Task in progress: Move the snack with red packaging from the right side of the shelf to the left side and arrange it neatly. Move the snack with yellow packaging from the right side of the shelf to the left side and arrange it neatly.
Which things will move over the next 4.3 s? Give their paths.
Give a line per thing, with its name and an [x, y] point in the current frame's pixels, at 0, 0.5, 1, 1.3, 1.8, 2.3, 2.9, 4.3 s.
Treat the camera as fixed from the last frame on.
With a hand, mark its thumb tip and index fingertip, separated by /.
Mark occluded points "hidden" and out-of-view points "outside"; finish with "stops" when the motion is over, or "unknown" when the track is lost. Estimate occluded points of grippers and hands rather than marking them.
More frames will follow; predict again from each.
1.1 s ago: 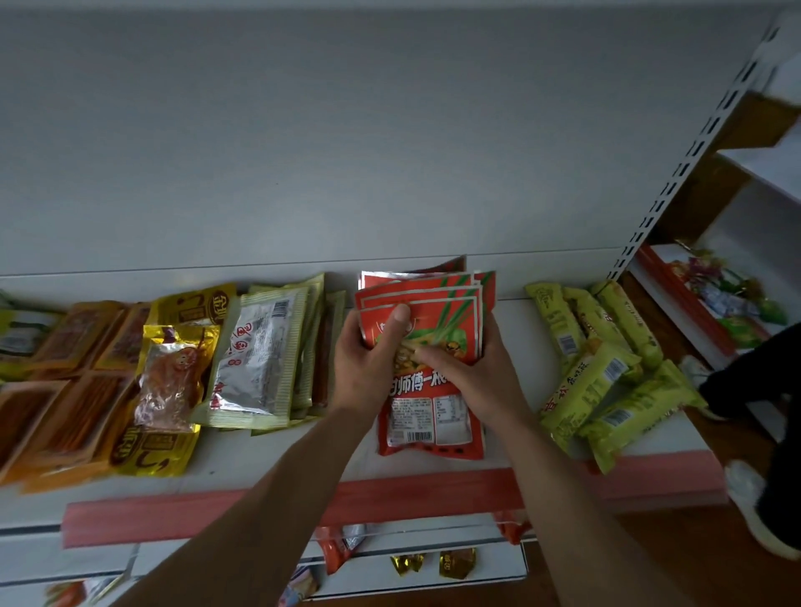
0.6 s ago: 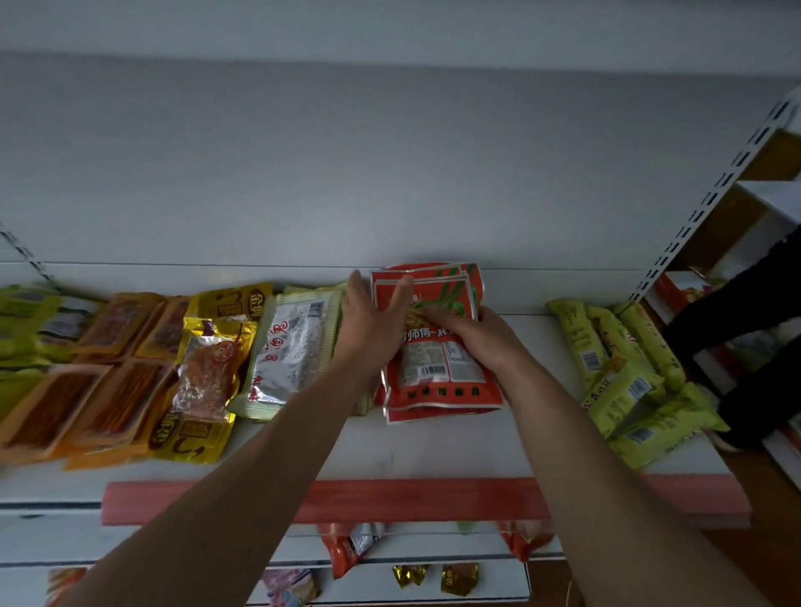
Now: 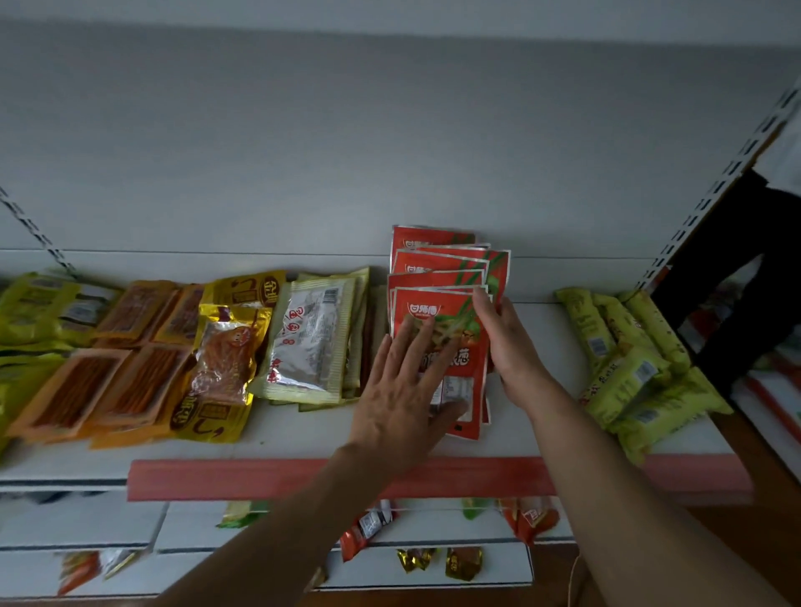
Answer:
stack of red snack packets: [442, 338] [432, 344] [419, 338] [421, 337] [415, 336] stops
yellow snack bar pack: [587, 325] [587, 325] [587, 325] [587, 325] [587, 325] [587, 325] [587, 325] [512, 315]
yellow snack bar pack: [627, 329] [627, 329] [627, 329] [627, 329] [627, 329] [627, 329] [627, 329] [579, 337]
yellow snack bar pack: [621, 386] [621, 386] [621, 386] [621, 386] [621, 386] [621, 386] [621, 383] [566, 322]
yellow snack bar pack: [668, 413] [668, 413] [668, 413] [668, 413] [668, 413] [660, 413] [650, 414] [621, 405]
left hand: [463, 397]/[449, 337] [466, 402]/[447, 341] [457, 396]/[431, 336] [461, 399]/[436, 342] [455, 408]/[442, 340] [532, 399]/[520, 344] [628, 417]/[621, 360] [617, 360]/[591, 306]
right hand: [473, 289]/[467, 285] [469, 302]/[483, 286] [453, 293]/[448, 287] [453, 271]/[445, 276] [467, 289]/[456, 314] [562, 329]/[564, 319] [661, 350]/[665, 328] [639, 381]/[648, 337]

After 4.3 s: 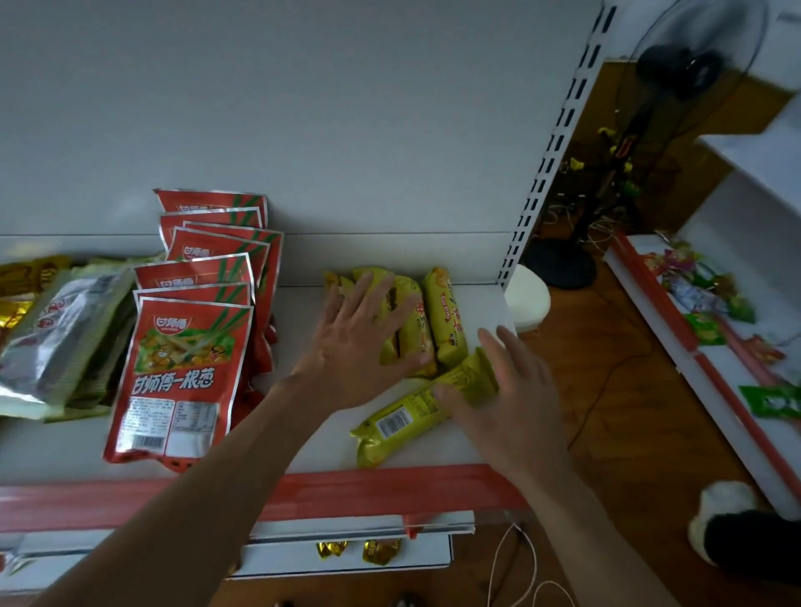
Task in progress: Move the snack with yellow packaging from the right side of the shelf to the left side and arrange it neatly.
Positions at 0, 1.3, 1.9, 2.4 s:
yellow snack bar pack: [340, 300] [340, 307] [338, 316] [333, 315]
yellow snack bar pack: [444, 315] [438, 306] [427, 322] [427, 322]
yellow snack bar pack: [378, 310] [370, 317] [363, 327] [366, 334]
yellow snack bar pack: [423, 408] [465, 300] [452, 311] [454, 311]
left hand: [430, 354]/[419, 290] [405, 362]/[389, 320] [387, 357]/[376, 326] [387, 354]/[369, 325]
right hand: [435, 382]/[476, 325] [426, 316]/[441, 291] [415, 344]/[429, 307] [415, 343]/[429, 309]

